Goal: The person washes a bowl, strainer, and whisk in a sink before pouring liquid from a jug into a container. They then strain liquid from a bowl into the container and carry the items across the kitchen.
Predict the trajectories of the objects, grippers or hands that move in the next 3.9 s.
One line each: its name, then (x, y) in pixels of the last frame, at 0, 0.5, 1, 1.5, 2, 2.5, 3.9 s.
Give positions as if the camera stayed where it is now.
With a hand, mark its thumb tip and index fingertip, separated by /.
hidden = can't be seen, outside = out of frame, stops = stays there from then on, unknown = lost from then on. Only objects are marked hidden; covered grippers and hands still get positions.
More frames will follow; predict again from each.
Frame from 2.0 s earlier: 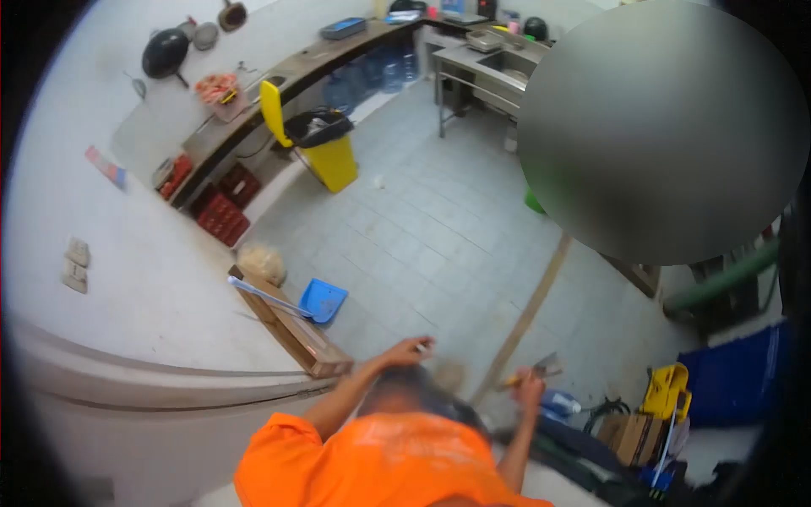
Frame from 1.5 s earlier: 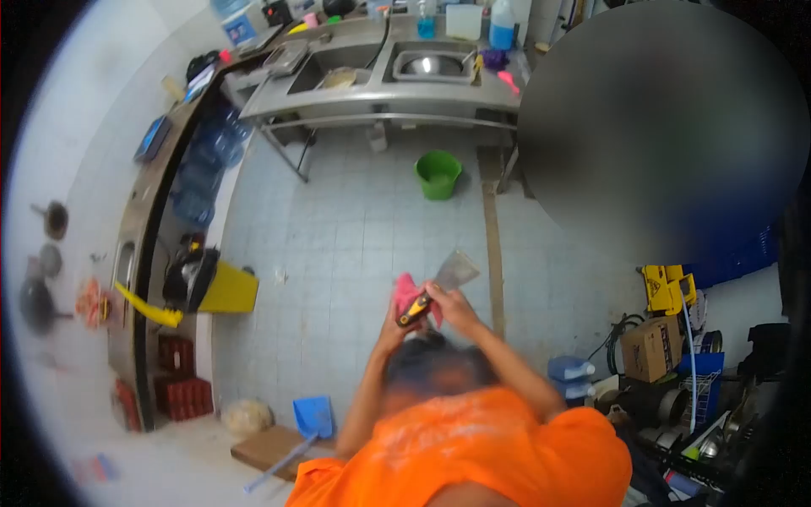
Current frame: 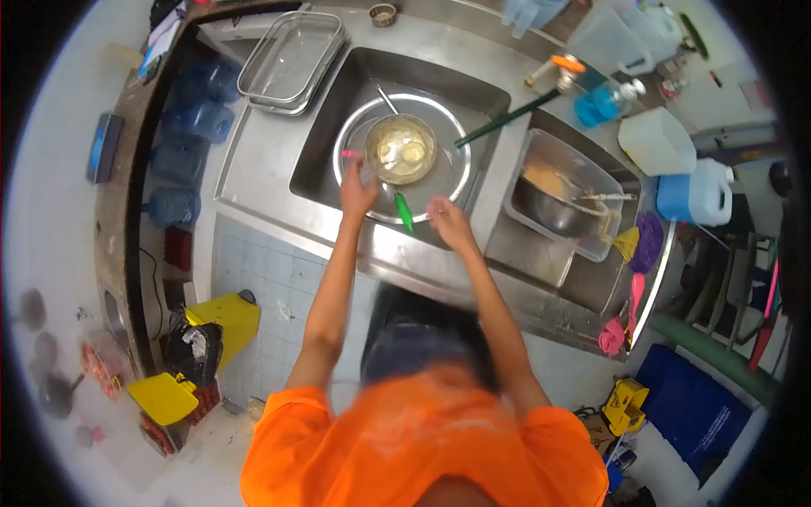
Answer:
saucepan with steel handle: (400, 148) (387, 152) (384, 150) (350, 151) (337, 155) (347, 154) (372, 150)
saucepan with green handle: (399, 181) (399, 181) (399, 181) (390, 188) (397, 190) (455, 183) (459, 199)
left hand: (376, 178)/(363, 163) (363, 159)/(350, 136) (369, 159)/(354, 131) (328, 175)/(316, 153) (314, 185)/(302, 162) (327, 181)/(311, 157) (357, 175)/(354, 165)
right hand: (435, 211)/(438, 202) (406, 160)/(411, 159) (397, 167)/(415, 165) (401, 169)/(405, 170) (391, 185)/(389, 189) (427, 177)/(434, 185) (440, 205)/(463, 176)

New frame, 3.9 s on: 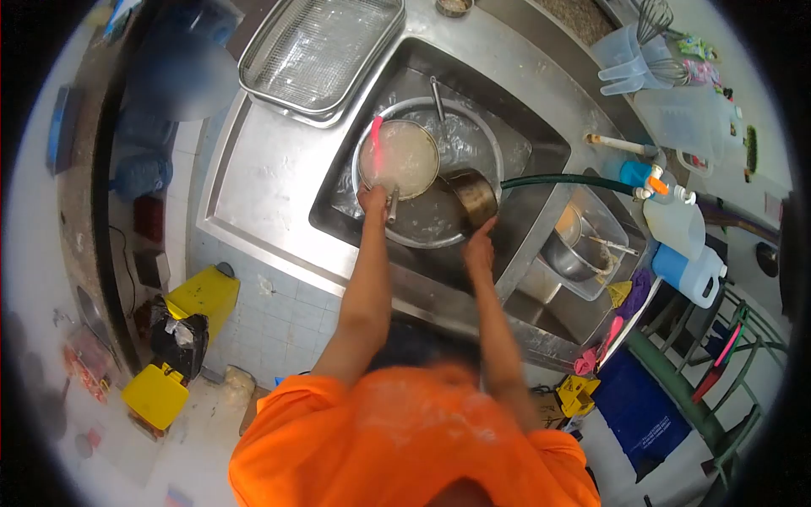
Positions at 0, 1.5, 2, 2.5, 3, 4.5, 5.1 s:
saucepan with steel handle: (399, 160) (356, 197) (269, 204) (236, 187) stops
saucepan with green handle: (466, 199) (454, 195) (417, 204) (417, 184) (519, 67) (523, 55) (523, 55)
left hand: (380, 189)/(376, 173) (337, 244)/(327, 218) (267, 250)/(260, 232) (229, 228)/(234, 216) (217, 255)/(234, 239) (478, 234)/(474, 210) (488, 182)/(489, 176)
right hand: (470, 243)/(499, 217) (456, 245)/(467, 256) (428, 271)/(442, 282) (424, 254)/(439, 265) (530, 117)/(515, 122) (642, 183)/(639, 186) (672, 243)/(677, 240)

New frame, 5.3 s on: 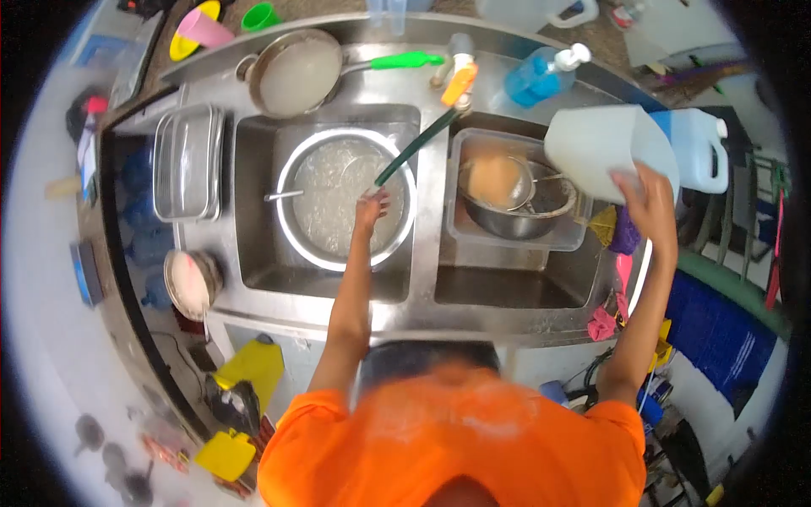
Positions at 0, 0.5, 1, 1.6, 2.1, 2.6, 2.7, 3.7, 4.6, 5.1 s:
white translucent plastic container: (608, 152) (323, 233) (332, 217) (344, 215) (345, 215) (353, 210) (354, 210) (340, 227) (294, 239) (301, 231)
yellow sponge: hidden (339, 222) (339, 222) (339, 222) (339, 222) (339, 222) (339, 222) (339, 222) (336, 225) (352, 176)
left hand: (380, 192)/(380, 187) (320, 281)/(290, 229) (324, 249)/(300, 215) (341, 241)/(319, 204) (344, 244)/(317, 209) (348, 241)/(321, 209) (349, 241)/(322, 209) (329, 254)/(315, 223) (297, 259)/(298, 214) (313, 243)/(309, 192)
right hand: (617, 177)/(619, 171) (337, 267)/(329, 261) (366, 168)/(372, 164) (357, 187)/(360, 185) (363, 185)/(368, 178) (427, 123)/(473, 108) (441, 89)/(481, 78) (361, 213)/(355, 212) (338, 228)/(341, 228) (355, 175)/(358, 165)

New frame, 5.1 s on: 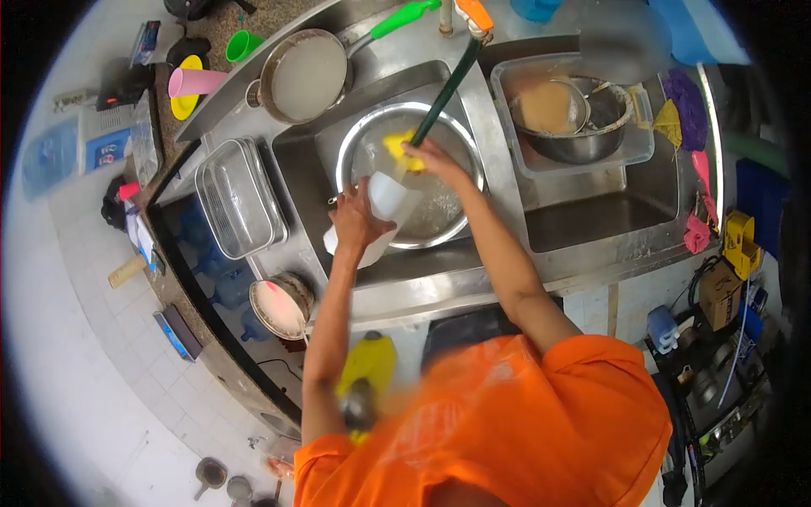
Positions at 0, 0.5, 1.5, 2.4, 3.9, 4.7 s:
white translucent plastic container: (373, 221) (412, 206) (400, 199) (417, 158) (420, 182) (423, 177)
yellow sponge: (404, 150) (408, 189) hidden (427, 168) stops
left hand: (388, 229)/(366, 180) (422, 220)/(388, 200) (413, 216)/(380, 197) (374, 194)/(392, 191) (410, 205)/(389, 200) (416, 205)/(394, 195)
right hand: (406, 148)/(405, 137) (409, 184)/(414, 179) (425, 151)/(435, 129) (449, 154)/(451, 124) (450, 178)/(444, 150) (451, 182)/(447, 156)

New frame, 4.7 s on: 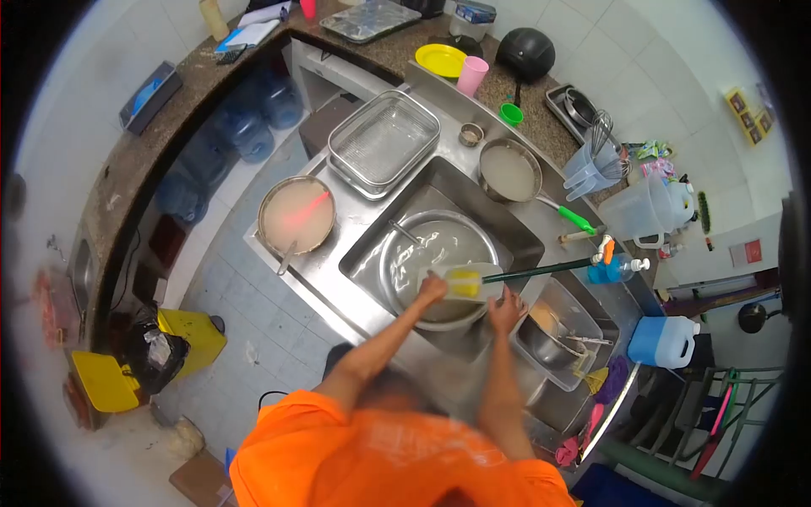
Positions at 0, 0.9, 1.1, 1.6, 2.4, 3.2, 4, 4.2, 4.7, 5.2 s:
white translucent plastic container: (461, 281) (460, 282) (460, 282) (460, 282) (458, 285) (454, 286) (432, 292) (466, 315) (596, 408) (627, 417)
left hand: (439, 290)/(429, 269) (441, 285)/(424, 273) (439, 285)/(425, 274) (434, 285)/(430, 278) (432, 289)/(431, 284) (429, 284)/(426, 275) (412, 287)/(416, 287) (465, 315)/(466, 308) (630, 388)/(628, 379) (632, 379)/(632, 372)
right hand: (492, 300)/(505, 286) (490, 299)/(501, 289) (490, 299)/(501, 289) (490, 300)/(501, 289) (492, 300)/(501, 290) (490, 299)/(494, 295) (476, 330)/(477, 328) (521, 351)/(518, 346) (606, 443)/(602, 439) (627, 441)/(625, 437)

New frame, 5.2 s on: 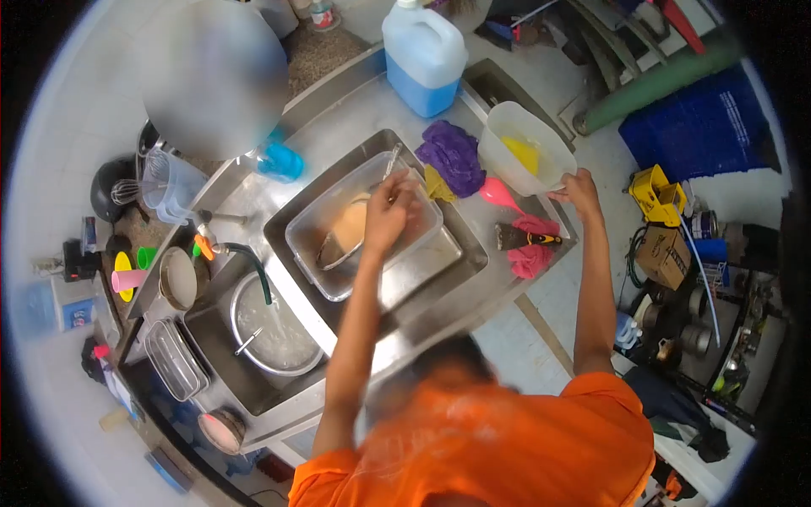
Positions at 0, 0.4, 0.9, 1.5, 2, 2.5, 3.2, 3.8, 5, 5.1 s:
white translucent plastic container: (527, 150) (513, 142) stops
jug of blue detergent: (423, 58) (423, 58) (412, 71) (349, 415) outside (468, 481) (619, 308) (617, 250) (610, 213) (610, 214)
white jug cap: (408, 3) (408, 3) (408, 3) (408, 3) outside outside (629, 297) (615, 199) hidden hidden
left hand: (410, 188)/(408, 172) (386, 203)/(386, 189) (338, 281)/(337, 268) (276, 493)/(246, 450) outside outside (643, 293)/(646, 282) (624, 209)/(623, 189) (586, 223)/(599, 218) (587, 223)/(599, 218)
right hand: (562, 176)/(557, 170) (550, 148)/(553, 149) (406, 48)/(415, 46) (362, 456)/(363, 436) outside outside (650, 336)/(651, 322) (668, 260)/(667, 252) (599, 162)/(597, 146) (598, 161)/(595, 145)

